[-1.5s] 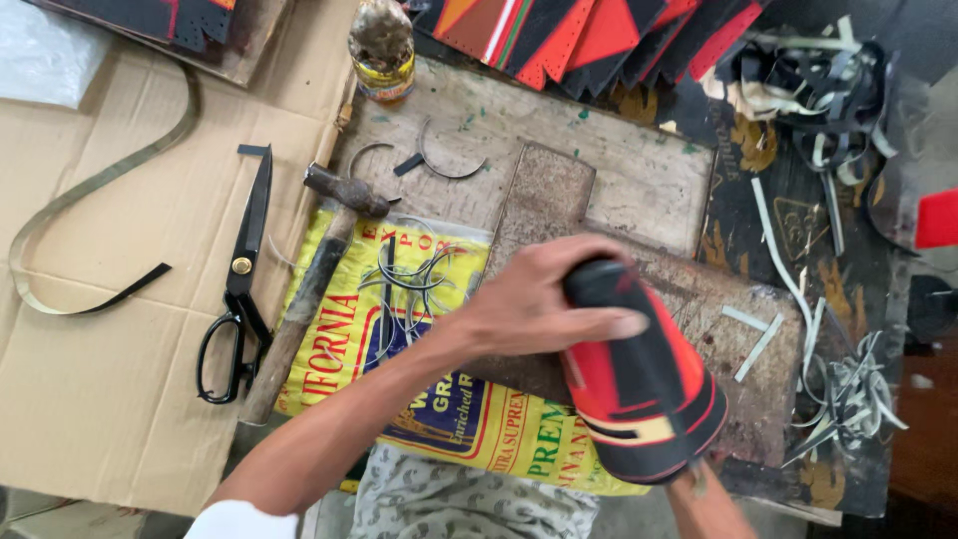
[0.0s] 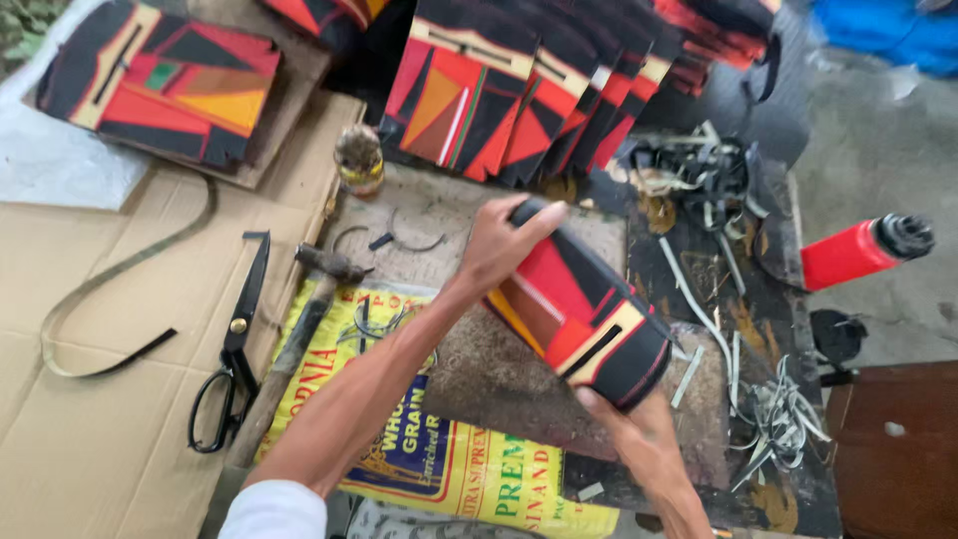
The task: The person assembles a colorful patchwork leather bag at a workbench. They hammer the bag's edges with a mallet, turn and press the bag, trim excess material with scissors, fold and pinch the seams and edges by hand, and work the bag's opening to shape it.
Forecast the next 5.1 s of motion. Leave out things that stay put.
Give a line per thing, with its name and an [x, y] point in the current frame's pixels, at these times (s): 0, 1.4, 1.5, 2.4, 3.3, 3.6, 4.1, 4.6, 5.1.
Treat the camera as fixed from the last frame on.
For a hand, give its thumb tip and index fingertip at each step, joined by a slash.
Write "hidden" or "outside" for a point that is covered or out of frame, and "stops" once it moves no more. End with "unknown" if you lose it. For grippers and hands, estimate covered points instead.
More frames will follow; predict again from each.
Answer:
assembled red and black patchwork leather bag: [576, 307] [467, 201] [460, 194] [487, 291] [488, 309] [482, 311] [469, 309] stops
large black scissors: [235, 344] [235, 344] [235, 344] [235, 344] [252, 325] [217, 347] [276, 401] [336, 387] [320, 381]
left hand: [559, 210]/[550, 219] [353, 223]/[412, 230] [359, 218]/[408, 220] [450, 304]/[433, 307] [270, 394]/[250, 383] [202, 364]/[234, 366] [306, 478]/[275, 418] [311, 476]/[294, 409] [291, 471]/[272, 400]
right hand: [583, 390]/[588, 361] [557, 257]/[561, 239] [555, 219]/[555, 210] [478, 358]/[539, 213] [491, 367]/[538, 281] [489, 366]/[535, 280] [478, 368]/[523, 281] [475, 370]/[525, 285] [467, 371]/[518, 288]

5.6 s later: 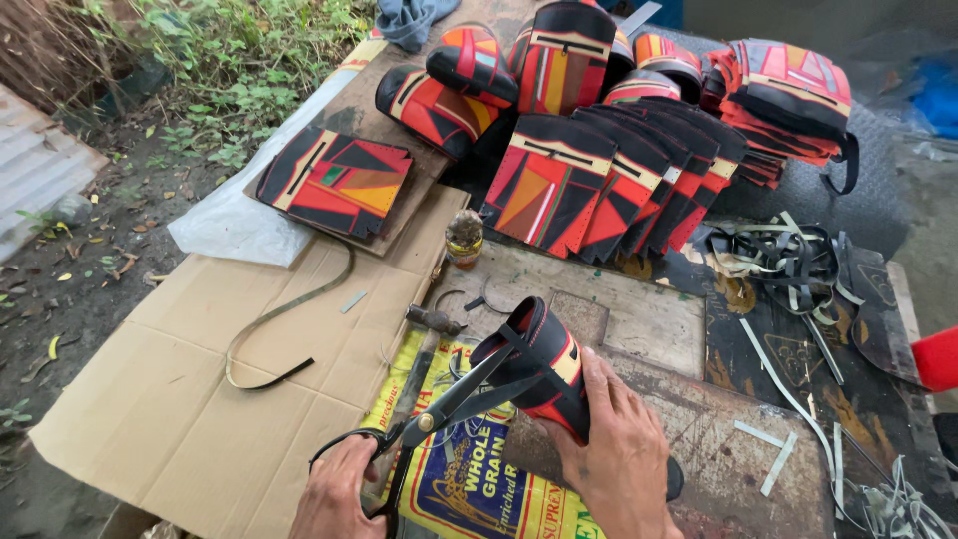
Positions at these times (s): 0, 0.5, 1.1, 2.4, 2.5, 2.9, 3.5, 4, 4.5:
assembled red and black patchwork leather bag: [539, 365] [536, 363] [539, 363] [541, 363] [542, 363] [635, 361] [638, 379] [643, 378] [628, 392]
large black scissors: [418, 427] [419, 420] [420, 421] [416, 424] [375, 395] [325, 375] [337, 379] stops
left hand: [383, 509]/[374, 439] [395, 501]/[376, 433] [395, 496]/[379, 429] [391, 512]/[393, 477] [365, 492]/[365, 459] [312, 428]/[299, 427] [552, 407]/[561, 382] [581, 360]/[588, 360] [628, 374]/[625, 309]
right hand: [541, 424]/[591, 347] [547, 426]/[589, 341] [546, 423]/[591, 339] [542, 419]/[592, 338] [546, 418]/[596, 338] [648, 384]/[672, 347] [701, 376]/[677, 369] [689, 371]/[655, 368] [653, 389]/[617, 382]

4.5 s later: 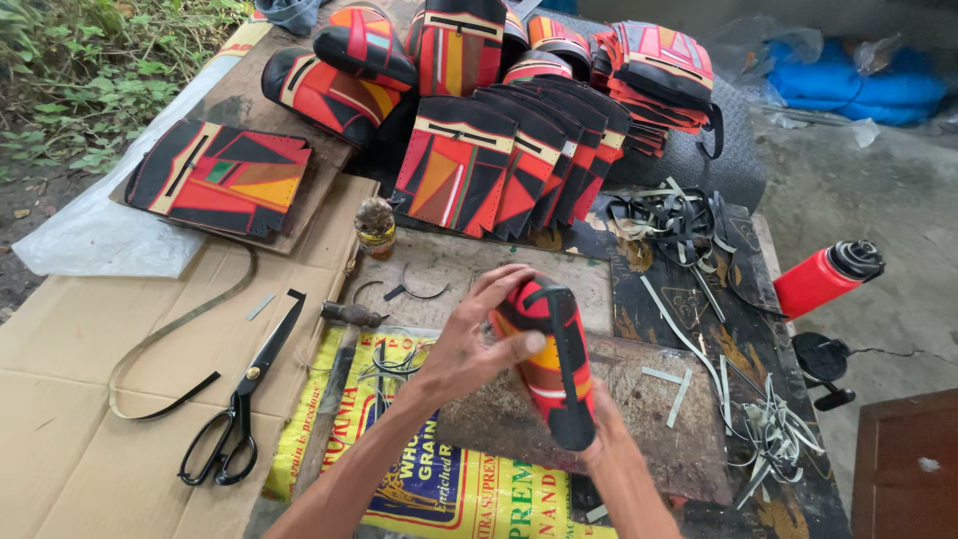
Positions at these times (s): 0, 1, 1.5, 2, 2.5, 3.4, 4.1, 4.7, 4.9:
assembled red and black patchwork leather bag: [545, 356] [583, 291] [511, 213] [477, 229] [414, 135] [316, 121] [330, 120] [337, 152] [337, 152]
unlaced patchwork leather bag panel with zipper: [454, 166] [454, 166] [454, 166] [454, 166] [454, 166] [468, 186] [467, 188] [504, 264] [513, 292]
left hand: [537, 337]/[531, 277] [484, 240]/[509, 241] [457, 234]/[467, 216] [426, 260]/[433, 238] [373, 179]/[368, 162] [332, 159]/[286, 150] [346, 163]/[281, 150] [430, 204]/[442, 182] [462, 272]/[465, 261]
right hand: [570, 352]/[538, 351] [623, 308]/[633, 288] [570, 296]/[556, 281] unknown

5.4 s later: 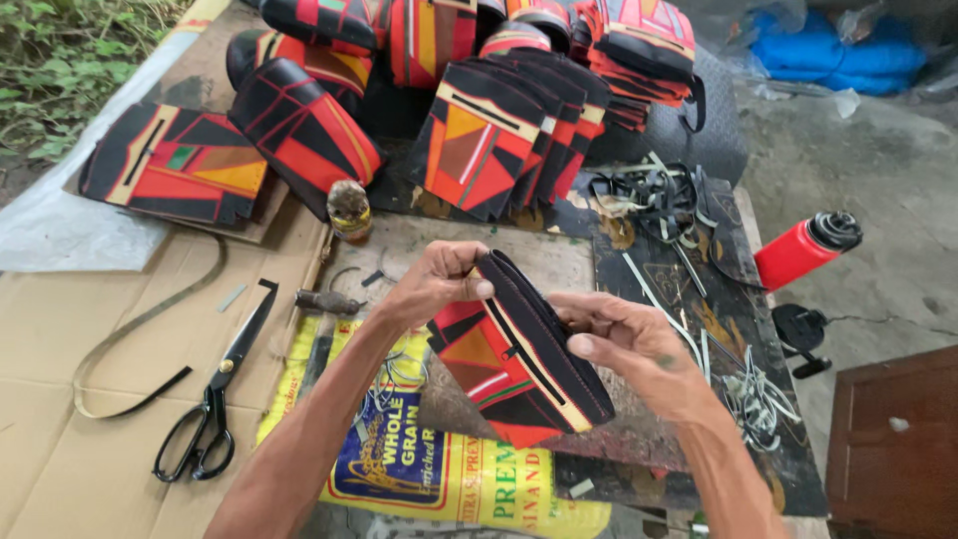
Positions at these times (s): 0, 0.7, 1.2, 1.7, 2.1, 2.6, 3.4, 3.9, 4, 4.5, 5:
unlaced patchwork leather bag panel with zipper: [516, 352] [504, 345] [537, 363] [551, 371] [488, 447] [490, 440] [488, 457] [490, 439] [490, 433] [512, 437] [496, 433]
left hand: [495, 292]/[496, 279] [489, 259]/[498, 257] [484, 304]/[472, 258] [462, 338]/[473, 330] [457, 402]/[487, 402] [469, 411]/[499, 413] [467, 422]/[496, 426] [399, 434]/[429, 435] [393, 434]/[424, 435] [402, 437]/[430, 437] [388, 445]/[417, 446]
right hand: [582, 338]/[563, 298] [621, 370]/[634, 322] [593, 411]/[595, 382] [604, 383]/[655, 351] [569, 394]/[599, 320] [615, 415]/[589, 399] [611, 436]/[584, 403] [603, 415]/[579, 410] [606, 411]/[583, 402] [588, 400]/[574, 386] [574, 440]/[559, 423]

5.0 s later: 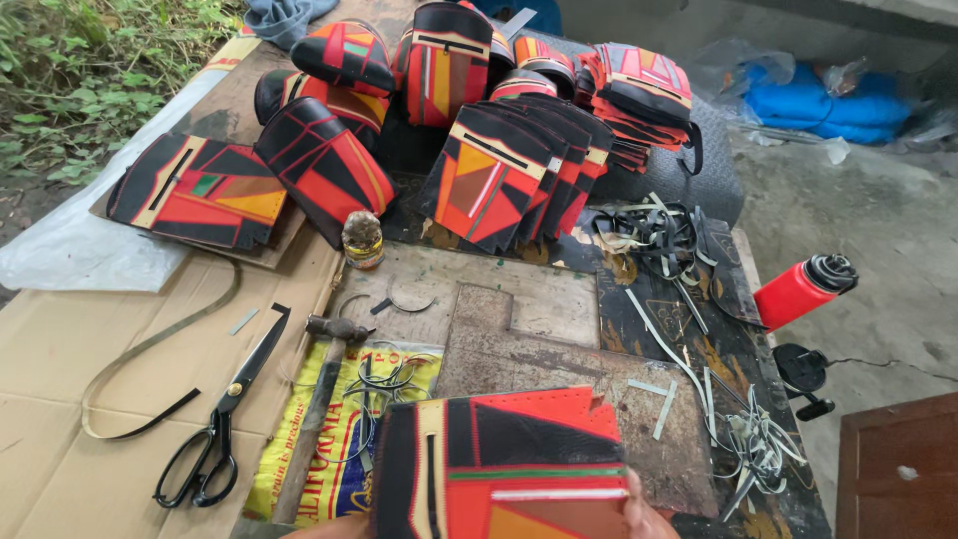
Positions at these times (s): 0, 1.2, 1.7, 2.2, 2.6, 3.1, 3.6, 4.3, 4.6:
unlaced patchwork leather bag panel with zipper: [501, 467] [485, 493] [617, 424] [551, 356] [550, 360] [550, 375] [558, 407] [554, 451] [549, 470]
left hand: [393, 477]/[422, 478] [466, 497]/[490, 511] [509, 456]/[530, 473] [616, 472]/[581, 365] [573, 462]/[566, 367] [532, 419]/[549, 396] [518, 380]/[522, 366] [546, 524]/[552, 509] [548, 461]/[550, 399]
right hand: [578, 478]/[563, 460] [558, 472]/[543, 448] [707, 405]/[699, 376] [596, 396]/[610, 358] [607, 397]/[605, 363] [602, 401]/[599, 374] [620, 417]/[630, 410] [606, 429]/[604, 369] [590, 448]/[598, 385]

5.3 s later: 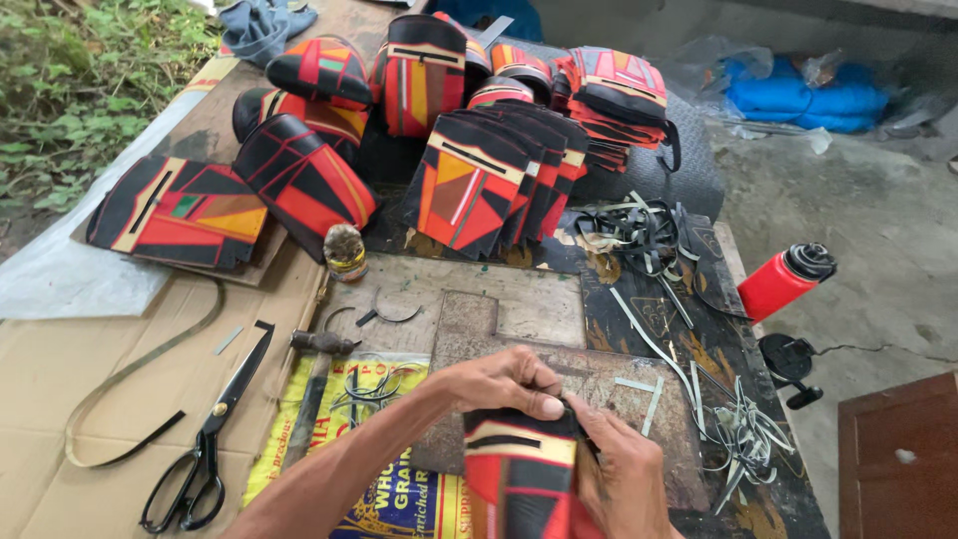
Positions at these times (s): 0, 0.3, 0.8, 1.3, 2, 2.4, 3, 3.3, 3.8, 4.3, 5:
unlaced patchwork leather bag panel with zipper: [524, 479] [496, 479] [512, 494] [501, 495] [471, 519] [480, 500] [488, 486] [493, 481] [488, 485] [496, 482] [486, 482]
left hand: [558, 413]/[532, 421] [549, 415]/[529, 431] [551, 476]/[538, 463] [548, 460]/[558, 440] [542, 464]/[550, 449] [529, 433]/[543, 423] [525, 418]/[531, 405] [525, 411]/[531, 399] [524, 413]/[527, 405] [523, 429]/[534, 399] [522, 418]/[514, 382]
right hand: [582, 438]/[573, 391] [562, 449]/[556, 406] [569, 469]/[555, 421] [566, 458]/[576, 441] [563, 460]/[567, 449] [561, 453]/[559, 434] [555, 428]/[561, 412] [551, 422]/[561, 406] [545, 428]/[556, 417] [549, 428]/[536, 360] [536, 420]/[544, 363]

